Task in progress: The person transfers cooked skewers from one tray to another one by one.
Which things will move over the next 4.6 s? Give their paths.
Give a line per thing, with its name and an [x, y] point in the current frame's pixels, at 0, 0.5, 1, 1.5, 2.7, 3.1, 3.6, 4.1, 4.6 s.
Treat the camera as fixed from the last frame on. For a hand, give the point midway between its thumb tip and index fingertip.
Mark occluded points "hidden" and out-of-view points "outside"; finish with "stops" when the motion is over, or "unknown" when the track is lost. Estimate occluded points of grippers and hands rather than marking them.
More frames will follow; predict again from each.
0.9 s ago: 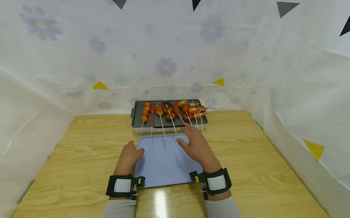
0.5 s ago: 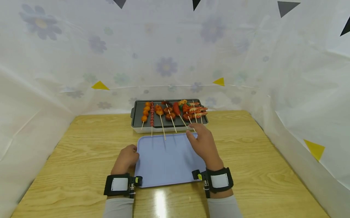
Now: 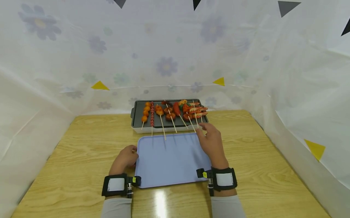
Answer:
shrimp skewer: [200, 115] [200, 115] [200, 115] [200, 114] [201, 119] [205, 118] [206, 118] [206, 125] [205, 136]
right hand: [200, 126] [203, 125] [208, 123] [206, 122] [206, 130] [208, 131] [210, 134] [212, 140] [212, 150]

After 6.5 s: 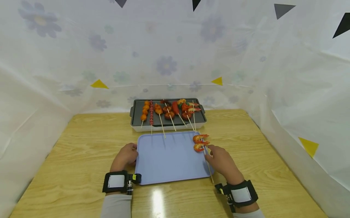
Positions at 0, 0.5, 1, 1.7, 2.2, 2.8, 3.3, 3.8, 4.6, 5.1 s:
shrimp skewer: [193, 110] [193, 110] [193, 110] [193, 110] [193, 110] [193, 110] [192, 110] [192, 111] [195, 115] [197, 116]

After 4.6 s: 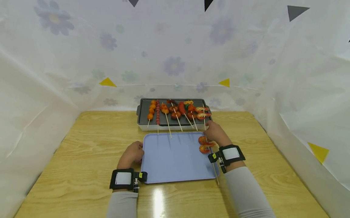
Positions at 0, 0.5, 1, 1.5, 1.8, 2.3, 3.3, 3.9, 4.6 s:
shrimp skewer: [202, 116] [204, 116] [204, 117] [205, 115] [206, 115] [206, 117] [210, 117] [211, 125] [205, 137]
right hand: [206, 129] [209, 132] [210, 135] [210, 135] [210, 136] [211, 139] [213, 139] [214, 145] [211, 159]

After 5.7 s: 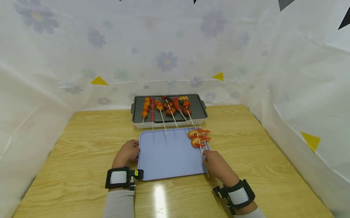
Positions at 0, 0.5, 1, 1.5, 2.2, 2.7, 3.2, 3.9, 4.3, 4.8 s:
right hand: [204, 161] [202, 154] [200, 152] [197, 148] [194, 143] [197, 134] [198, 128] [197, 119] [193, 112] [192, 113]

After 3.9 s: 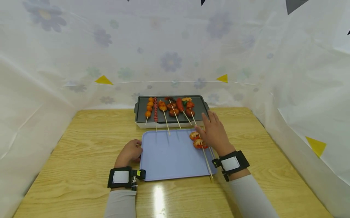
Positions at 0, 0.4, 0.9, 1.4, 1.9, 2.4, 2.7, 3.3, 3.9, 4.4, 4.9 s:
mixed vegetable skewer: [190, 105] [190, 105] [190, 105] [189, 105] [189, 106] [188, 105] [188, 104] [190, 104] [192, 101] [198, 103] [203, 110]
right hand: [201, 120] [197, 113] [195, 115] [194, 116] [194, 121] [193, 122] [194, 123] [193, 125] [195, 123] [198, 125] [203, 133]

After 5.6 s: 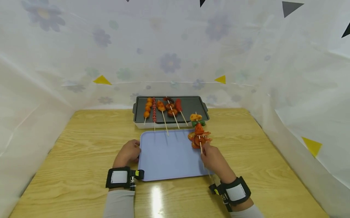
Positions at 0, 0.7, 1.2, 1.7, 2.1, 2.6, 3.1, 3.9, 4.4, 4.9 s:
mixed vegetable skewer: [199, 130] [193, 137] [192, 140] stops
right hand: [204, 154] [200, 162] [199, 163] [196, 160] [193, 150] unknown

